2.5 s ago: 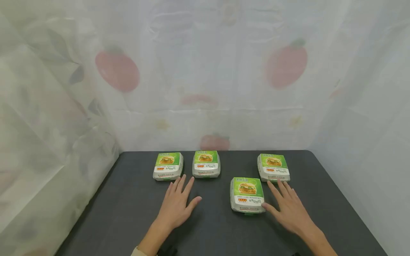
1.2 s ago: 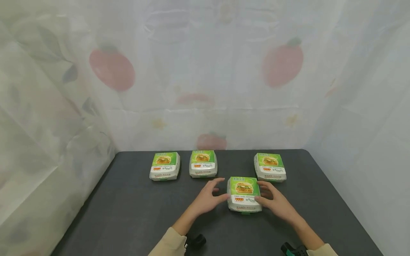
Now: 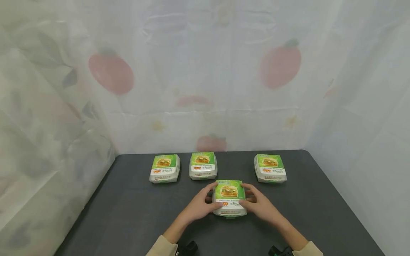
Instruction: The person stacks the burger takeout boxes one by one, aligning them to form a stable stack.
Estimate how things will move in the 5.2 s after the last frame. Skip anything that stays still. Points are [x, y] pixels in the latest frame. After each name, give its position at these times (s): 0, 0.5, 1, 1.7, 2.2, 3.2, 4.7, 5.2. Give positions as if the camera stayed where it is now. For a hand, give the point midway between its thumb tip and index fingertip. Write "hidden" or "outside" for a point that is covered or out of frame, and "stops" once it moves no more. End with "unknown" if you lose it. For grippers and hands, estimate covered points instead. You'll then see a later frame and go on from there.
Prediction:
green and white burger box: [270, 169] [270, 169] [270, 169] [270, 169] [270, 169] [269, 169] [250, 172] [240, 183]
right hand: [236, 193] [227, 196] [236, 193] [262, 171] [275, 160] [276, 166] [257, 169] [247, 178]

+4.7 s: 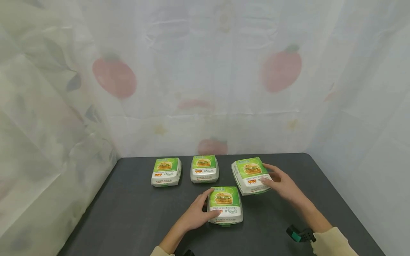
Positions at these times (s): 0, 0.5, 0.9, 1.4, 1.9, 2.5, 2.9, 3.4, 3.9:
green and white burger box: [252, 176] [242, 186] [240, 187] [235, 189] [227, 191] stops
left hand: [213, 200] [212, 200] [211, 197] [218, 193] [212, 191] [210, 192] [210, 192] [204, 190] [192, 175]
right hand: [259, 172] [249, 181] [247, 182] [243, 187] [236, 193] stops

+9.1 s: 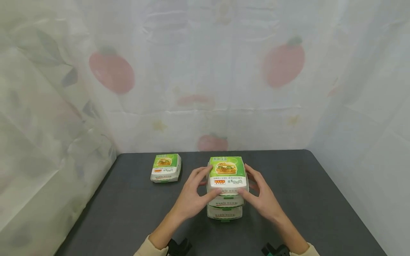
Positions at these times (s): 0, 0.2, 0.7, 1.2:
left hand: [212, 179] [208, 177] [186, 167] [167, 161]

